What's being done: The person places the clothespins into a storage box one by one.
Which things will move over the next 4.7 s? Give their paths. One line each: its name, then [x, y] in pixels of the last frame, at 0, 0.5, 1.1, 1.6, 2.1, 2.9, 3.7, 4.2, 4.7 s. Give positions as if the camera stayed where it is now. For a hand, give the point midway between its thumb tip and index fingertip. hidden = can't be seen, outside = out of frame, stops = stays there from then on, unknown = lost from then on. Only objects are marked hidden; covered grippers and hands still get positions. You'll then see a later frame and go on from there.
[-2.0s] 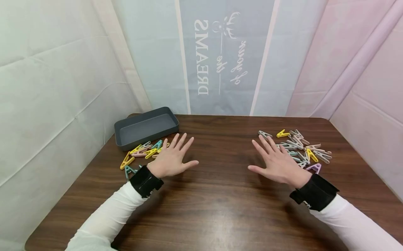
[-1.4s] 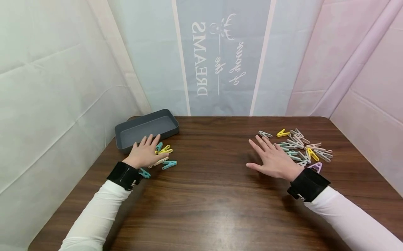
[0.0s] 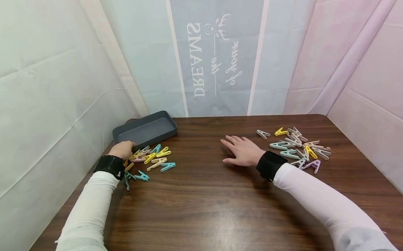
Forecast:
dark gray storage tray: [145, 130] [150, 130] [164, 129] [178, 128] [186, 129] [205, 131] [221, 135] [225, 140] [228, 143]
left hand: [133, 149] [136, 148] [148, 146] [160, 143] [168, 142] [187, 143] [204, 150] [208, 155] [211, 159]
right hand: [226, 151] [212, 149] [200, 143] [194, 138] [204, 141] [222, 142] [243, 149] [250, 155] [254, 161]

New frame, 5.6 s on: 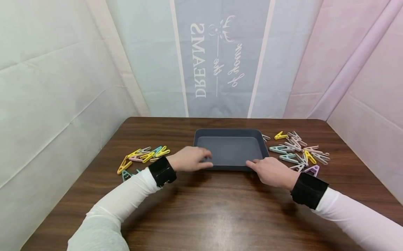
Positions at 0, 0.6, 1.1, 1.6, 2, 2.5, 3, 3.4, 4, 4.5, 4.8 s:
light gray clothespin: [266, 137] [266, 137] [266, 137] [266, 137] [266, 137] [266, 137] [266, 137] [260, 136] [252, 123] [242, 139] [245, 143]
left hand: [214, 162] [198, 142] [198, 146] [194, 148] stops
right hand: [256, 169] [255, 169] [255, 169] [253, 173] [252, 149] [262, 127] [269, 137] [269, 140] [260, 126] [250, 141] [252, 144]

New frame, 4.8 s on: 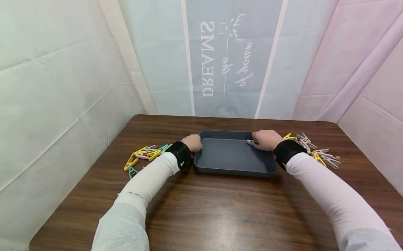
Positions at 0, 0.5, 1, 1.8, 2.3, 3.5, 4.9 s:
yellow clothespin: [289, 137] [289, 137] [289, 137] [289, 137] [286, 138] [284, 134] [251, 144]
right hand: [260, 145] [261, 144] [263, 133] [295, 133] [293, 136] [293, 136] [260, 147]

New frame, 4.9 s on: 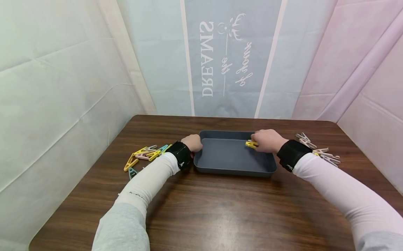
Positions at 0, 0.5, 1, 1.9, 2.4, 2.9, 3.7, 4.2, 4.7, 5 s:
tangled pale teal clothespins: [287, 151] [287, 151] [287, 151] [287, 151] [287, 151] [285, 151] [276, 137] [258, 143] [257, 152] [257, 153]
right hand: [260, 147] [262, 148] [263, 147] [289, 142] [293, 152] [293, 154] [281, 141] [264, 146] [262, 155] [263, 156]

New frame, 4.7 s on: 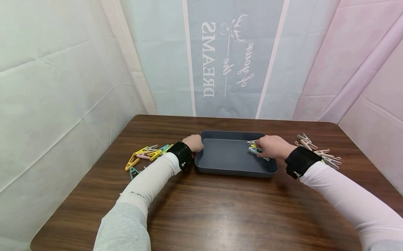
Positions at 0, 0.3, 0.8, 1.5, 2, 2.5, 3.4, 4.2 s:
light gray clothespin: [296, 152] [296, 152] [296, 152] [296, 152] [296, 152] [292, 152] [286, 141] [254, 156]
right hand: [263, 155] [264, 157] [265, 157] [280, 138] [294, 145] [295, 151] [285, 139] [257, 155]

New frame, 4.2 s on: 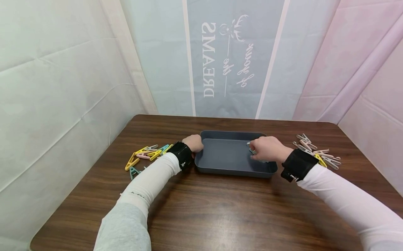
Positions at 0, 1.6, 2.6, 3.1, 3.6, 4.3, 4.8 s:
pale teal clothespin: [297, 162] [297, 162] [297, 162] [297, 162] [294, 154] [270, 151] [257, 159]
right hand: [257, 156] [275, 143] unknown

